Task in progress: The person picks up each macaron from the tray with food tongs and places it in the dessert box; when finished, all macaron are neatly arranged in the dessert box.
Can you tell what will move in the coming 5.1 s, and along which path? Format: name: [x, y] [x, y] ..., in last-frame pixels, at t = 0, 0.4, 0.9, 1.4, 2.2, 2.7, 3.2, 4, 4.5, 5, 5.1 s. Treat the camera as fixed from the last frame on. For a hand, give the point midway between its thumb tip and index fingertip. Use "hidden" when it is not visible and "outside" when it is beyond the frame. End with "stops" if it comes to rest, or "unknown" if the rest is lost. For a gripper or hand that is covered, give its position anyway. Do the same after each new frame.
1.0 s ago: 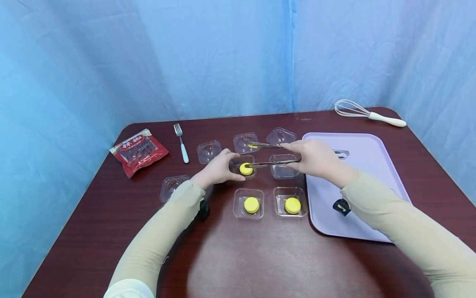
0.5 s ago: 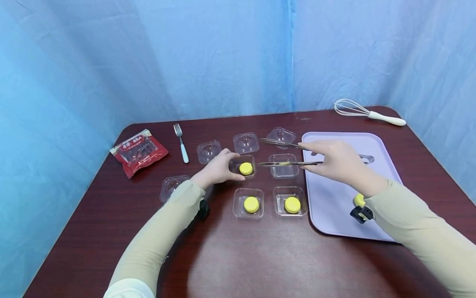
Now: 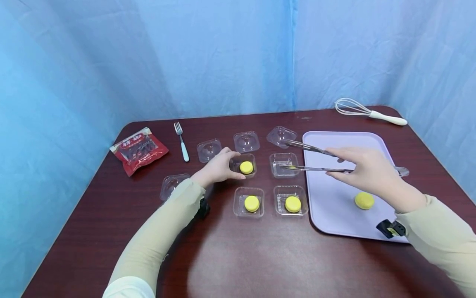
metal food tongs: [346, 163] [365, 167] [393, 180] [411, 192] [418, 208] stops
right hand: [328, 162] [350, 166] [377, 178] [392, 194] [401, 210] stops

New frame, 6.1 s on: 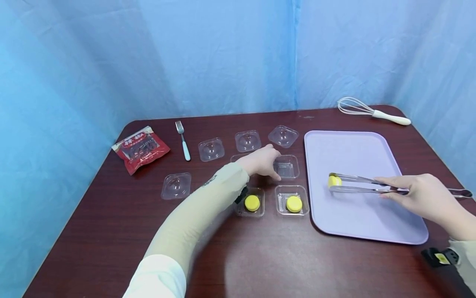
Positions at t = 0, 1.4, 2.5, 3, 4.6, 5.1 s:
metal food tongs: [398, 188] [339, 160] [337, 160] [342, 153] hidden hidden
yellow macaron: [335, 182] [288, 162] [282, 167] stops
right hand: [380, 188] [325, 162] [323, 162] [337, 155] unknown

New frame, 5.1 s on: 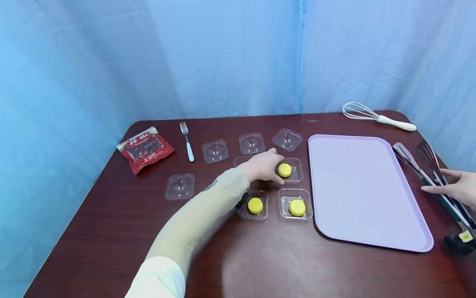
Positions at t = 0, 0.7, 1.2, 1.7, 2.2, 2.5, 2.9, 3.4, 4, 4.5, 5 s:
clear plastic domed lid: [180, 186] [180, 186] [180, 186] [180, 186] [180, 186] [180, 186] [180, 184] [182, 181] [214, 168] [234, 161] [257, 160]
left hand: [287, 170] [288, 161] [272, 164] [241, 179] [212, 187] [203, 190] [197, 189] [194, 181] [211, 161] [229, 154] [249, 150]

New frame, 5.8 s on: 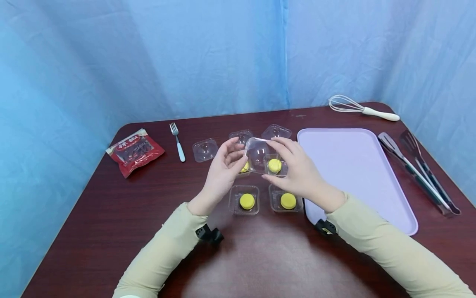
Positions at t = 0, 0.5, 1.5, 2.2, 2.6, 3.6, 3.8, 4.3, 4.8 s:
clear plastic domed lid: [262, 156] [271, 171] [282, 189] [285, 196] [286, 198] stops
left hand: [248, 149] [265, 170] [277, 182] [281, 193] [281, 196] [280, 199] [280, 199] [280, 202] [280, 204]
right hand: [269, 159] [278, 170] [288, 183] [291, 194] [290, 198] [291, 197] [291, 198] [291, 200] [292, 202]

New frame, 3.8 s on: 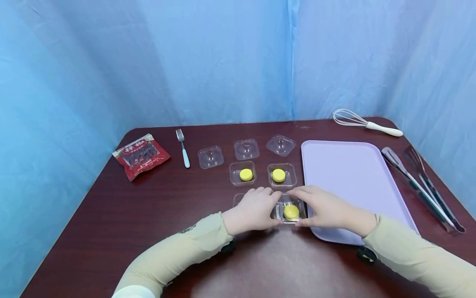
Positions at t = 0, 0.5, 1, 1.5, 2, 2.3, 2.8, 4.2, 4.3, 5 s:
left hand: [283, 208] [283, 211] [284, 212] [284, 212] [281, 199] [263, 183] [235, 167] [222, 161] [222, 160] [215, 156]

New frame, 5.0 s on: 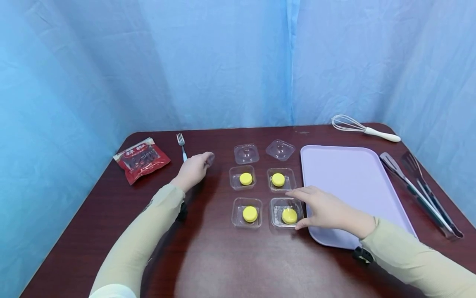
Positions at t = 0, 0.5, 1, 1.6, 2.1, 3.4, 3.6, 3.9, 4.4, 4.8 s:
clear plastic domed lid: [204, 161] [200, 160] [210, 164] [228, 171] [244, 184] [247, 205] [248, 208] stops
left hand: [216, 160] [209, 155] [212, 156] [225, 163] [238, 176] [243, 202] [244, 205] [245, 208] stops
right hand: [294, 209] [290, 198] [278, 185] [261, 179] [255, 189] [254, 207] [256, 209] [258, 211] stops

